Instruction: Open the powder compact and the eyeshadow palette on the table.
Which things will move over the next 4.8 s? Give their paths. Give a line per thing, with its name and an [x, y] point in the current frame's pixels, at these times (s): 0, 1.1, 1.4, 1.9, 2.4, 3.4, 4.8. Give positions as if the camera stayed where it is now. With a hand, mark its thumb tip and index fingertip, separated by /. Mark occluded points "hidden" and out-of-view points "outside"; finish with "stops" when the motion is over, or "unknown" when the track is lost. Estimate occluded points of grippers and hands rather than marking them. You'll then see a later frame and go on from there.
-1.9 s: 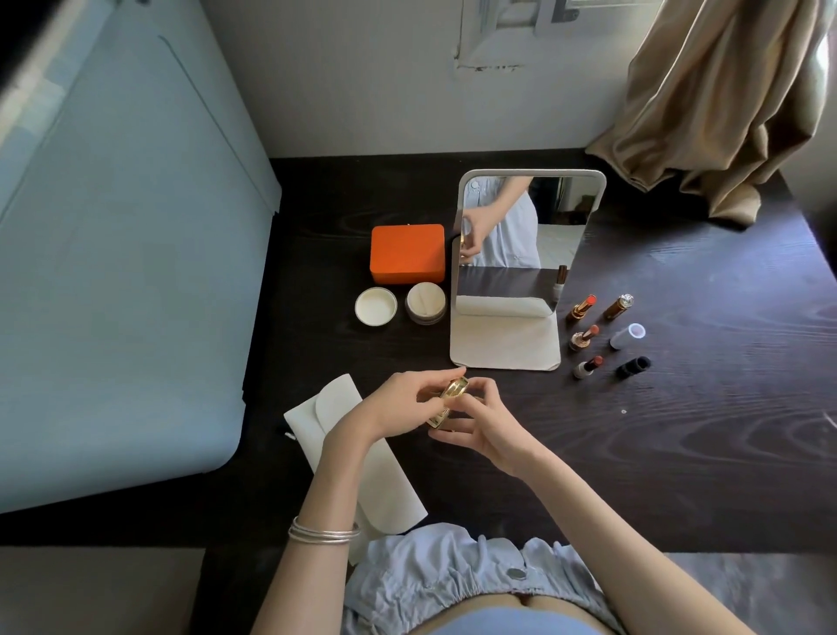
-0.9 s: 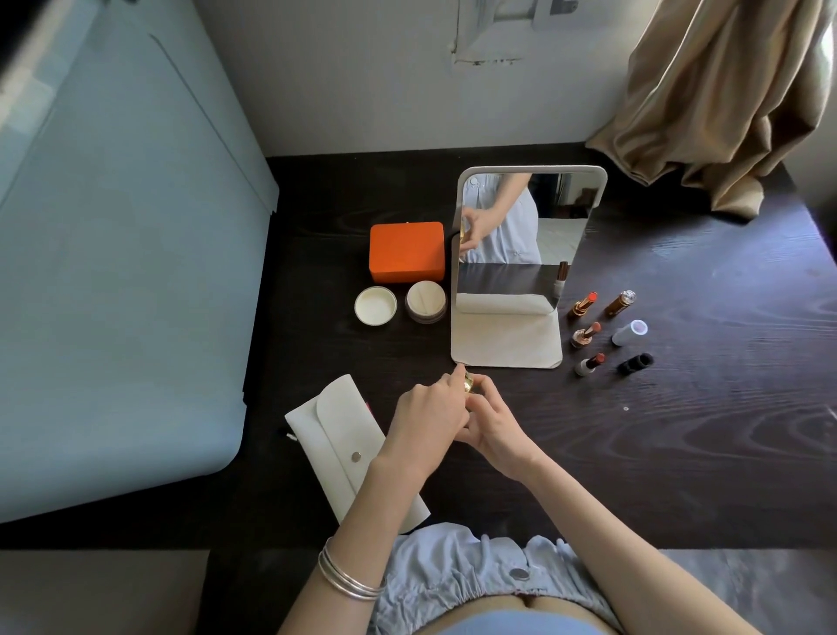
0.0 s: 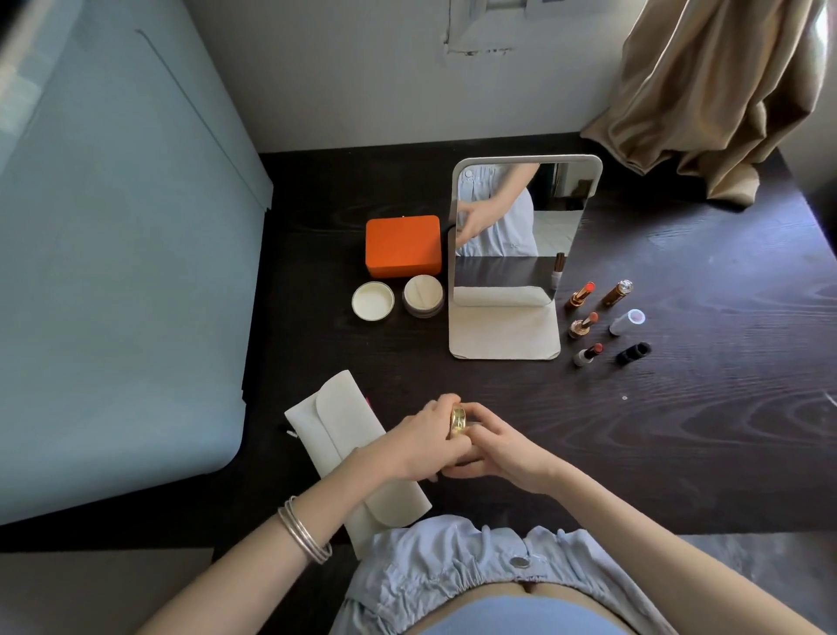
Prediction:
gold powder compact: [458, 422] [461, 420] [465, 393] [432, 368] [424, 363] [408, 353] [408, 353]
left hand: [465, 435]/[466, 392] [463, 398]/[453, 370] [466, 372]/[461, 350] [415, 339]/[410, 326] [384, 348]/[394, 327] [373, 341]/[377, 332] [326, 442]/[295, 419]
right hand: [454, 429]/[439, 414] [452, 383]/[443, 374] [461, 364]/[443, 361] [454, 348]/[425, 356] [416, 364]/[431, 341] [411, 353]/[426, 340] [367, 431]/[380, 421]

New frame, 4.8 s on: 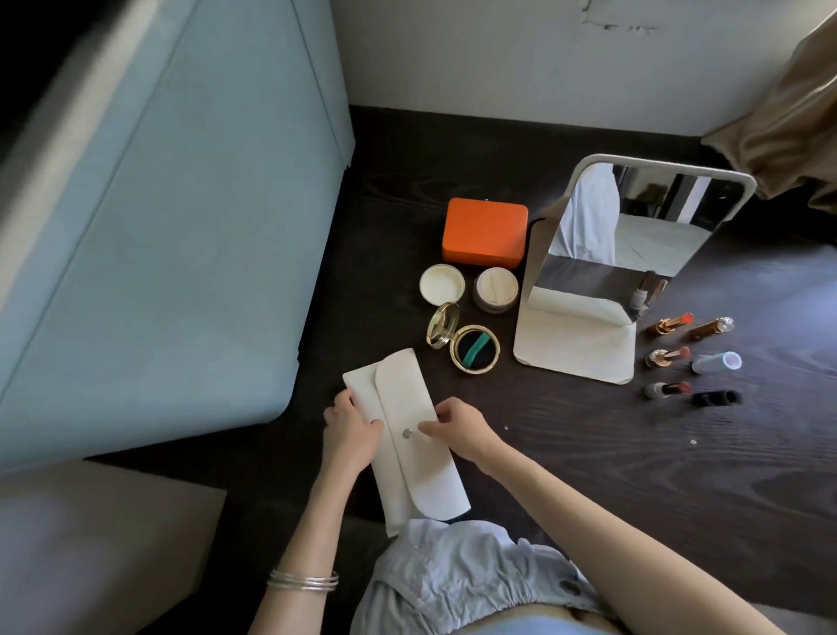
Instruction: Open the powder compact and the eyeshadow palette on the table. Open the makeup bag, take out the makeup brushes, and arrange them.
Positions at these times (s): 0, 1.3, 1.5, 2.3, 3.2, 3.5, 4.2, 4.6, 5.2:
white makeup bag: [404, 441] [544, 472] [548, 477] stops
black makeup pencil: hidden [405, 419] [428, 423] hidden [615, 395] [610, 374] [602, 376] [608, 377] [627, 384]
left hand: [375, 421]/[347, 390] [411, 415]/[398, 416] [434, 417]/[436, 412] [542, 400]/[539, 396] [551, 398]/[548, 375] [551, 400]/[569, 399] [562, 393]/[565, 372] [568, 390]/[572, 371] [622, 407]/[620, 380]
right hand: [418, 419]/[431, 410] [481, 407]/[467, 399] [460, 407]/[453, 398] [544, 399]/[549, 392] [623, 402]/[625, 380] [615, 396]/[604, 385] [606, 424]/[607, 405] [615, 430]/[614, 406] [606, 405]/[617, 404]

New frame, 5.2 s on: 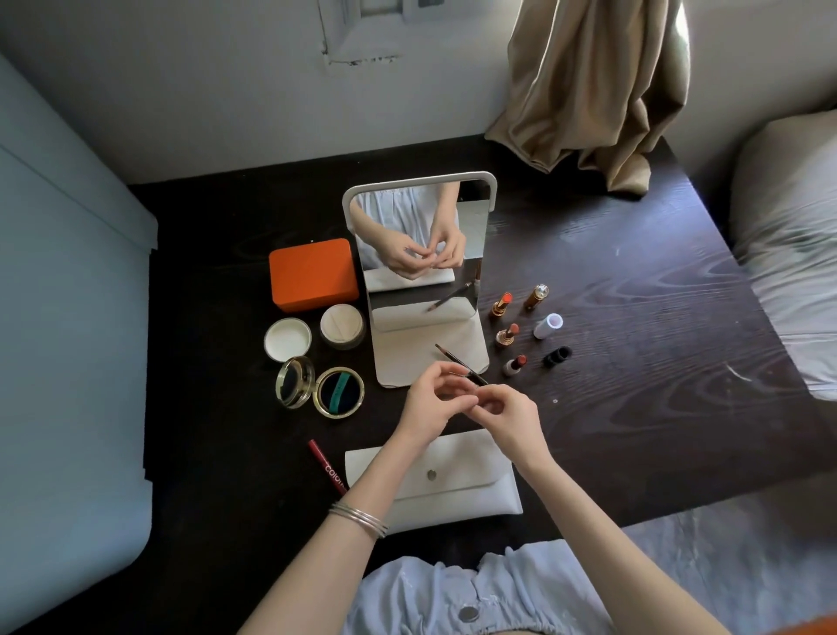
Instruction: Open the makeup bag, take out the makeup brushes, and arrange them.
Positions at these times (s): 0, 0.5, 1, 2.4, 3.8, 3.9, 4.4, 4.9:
red makeup pencil: [328, 467] [328, 467] [328, 467] [415, 435] [388, 451] [388, 453] [369, 441] [398, 430]
small red pencil cap: [313, 445] [313, 445] [313, 445] [384, 396] [418, 395] [418, 398] [424, 390] [430, 382]
left hand: [474, 399]/[467, 374] [474, 413]/[482, 395] [436, 416]/[445, 409] [394, 400]/[399, 395] [405, 407]/[402, 434] [405, 410]/[401, 435] [386, 407]/[383, 422] [400, 404]/[417, 409]
right hand: [462, 402]/[467, 399] [524, 388]/[524, 383] [501, 407]/[518, 401] [395, 415]/[391, 434] [401, 393]/[402, 415] [400, 394]/[402, 418] [380, 391]/[383, 414] [429, 370]/[425, 385]

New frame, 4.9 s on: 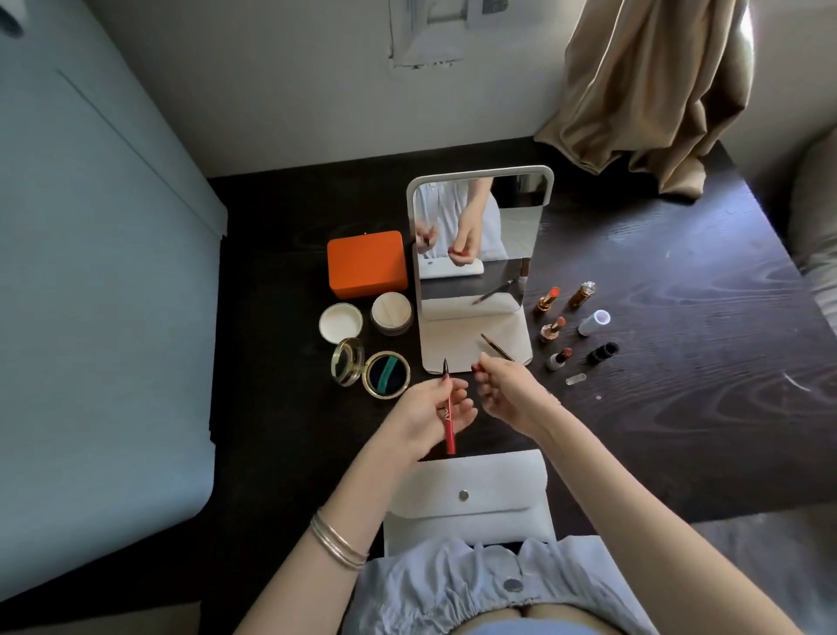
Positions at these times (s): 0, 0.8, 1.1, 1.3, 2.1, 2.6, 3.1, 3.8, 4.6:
red makeup pencil: [447, 408] [499, 384] [501, 382] stops
small red pencil cap: [477, 368] [533, 405] [530, 405] [537, 407] [566, 409] [588, 397] [598, 381] stops
left hand: [450, 385]/[466, 391] [495, 367]/[484, 372] [502, 364]/[494, 377] [501, 365]/[490, 374] [499, 368]/[488, 375] [492, 390]/[484, 394] stops
right hand: [477, 357]/[473, 370] [526, 414]/[529, 403] [527, 414]/[525, 403] [532, 415]/[533, 405] [559, 413]/[562, 404] [580, 400]/[584, 393] [591, 384]/[595, 377] [594, 384]/[598, 379] [587, 389]/[601, 386]

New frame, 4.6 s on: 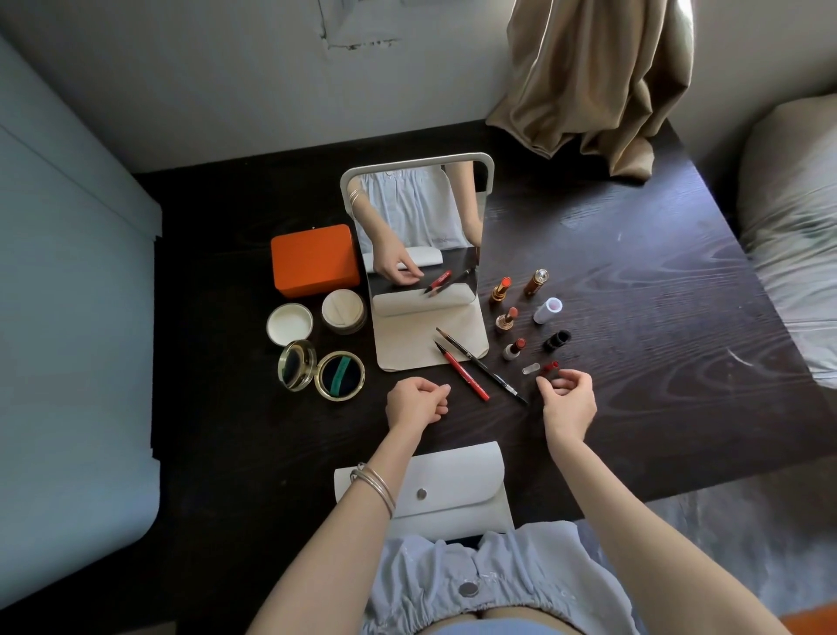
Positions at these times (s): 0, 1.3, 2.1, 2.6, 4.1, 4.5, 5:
white makeup bag: [425, 496] [421, 501] [406, 513] [406, 515] [405, 537] [404, 517] [397, 515]
bunch of pink makeup brushes: hidden hidden hidden hidden [392, 518] [392, 518] [384, 493]
left hand: [445, 386]/[442, 389] [398, 485]/[399, 460] [417, 507]/[388, 516] [415, 493]/[390, 502] [363, 496]/[351, 480] [373, 477]/[363, 472] [375, 460]/[377, 478]
right hand: [542, 378]/[556, 374] [425, 477]/[425, 466] [430, 475]/[421, 484] [417, 484]/[414, 471] [445, 514]/[477, 586] [399, 515]/[394, 518] [353, 495]/[365, 493]

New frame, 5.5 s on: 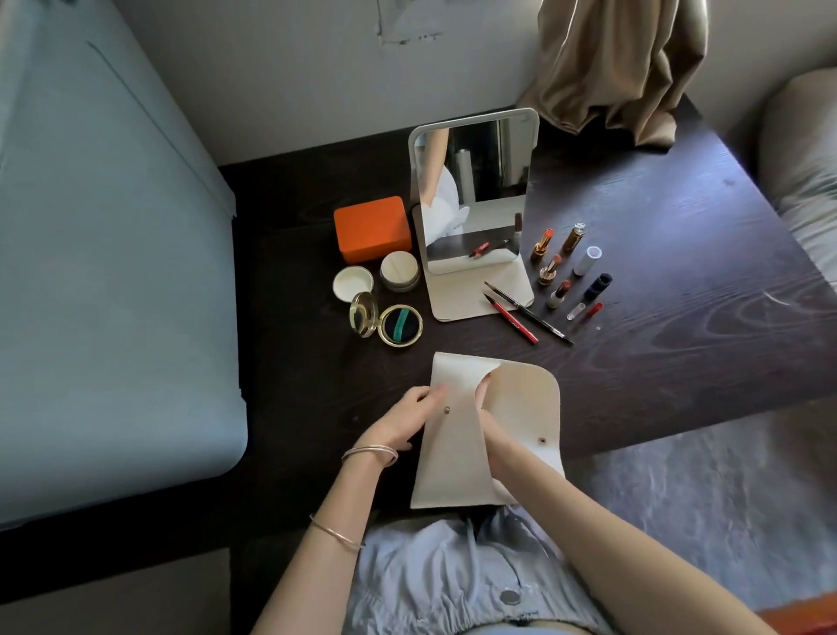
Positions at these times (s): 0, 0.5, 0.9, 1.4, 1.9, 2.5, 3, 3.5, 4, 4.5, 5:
white makeup bag: [479, 429] [478, 428] [453, 430] [452, 409] stops
bunch of pink makeup brushes: [481, 397] [491, 397] [546, 433] [518, 422] [481, 417] [465, 416] [468, 417] [468, 407] [472, 410] [456, 420] [464, 419]
large pink powder brush: hidden hidden hidden hidden [470, 419] [448, 416] [442, 419] [432, 432] [420, 441] [416, 454] [420, 449]
left hand: [445, 381]/[436, 389] [432, 404]/[445, 415] [425, 393]/[419, 407] [425, 368]/[419, 351] [440, 392]/[448, 388] [452, 400]/[443, 402] [450, 403]/[448, 403] [432, 416]/[435, 419] [417, 430]/[412, 443] [411, 439]/[413, 471] [420, 440]/[420, 453]
right hand: [444, 408]/[442, 418] [450, 407]/[452, 407] [521, 429]/[522, 427] [500, 418]/[501, 418] [458, 417]/[461, 411] [442, 414]/[441, 407] [445, 415]/[438, 411] [441, 410]/[444, 409] [448, 420]/[450, 416] [437, 430]/[441, 425] [440, 430]/[446, 425]

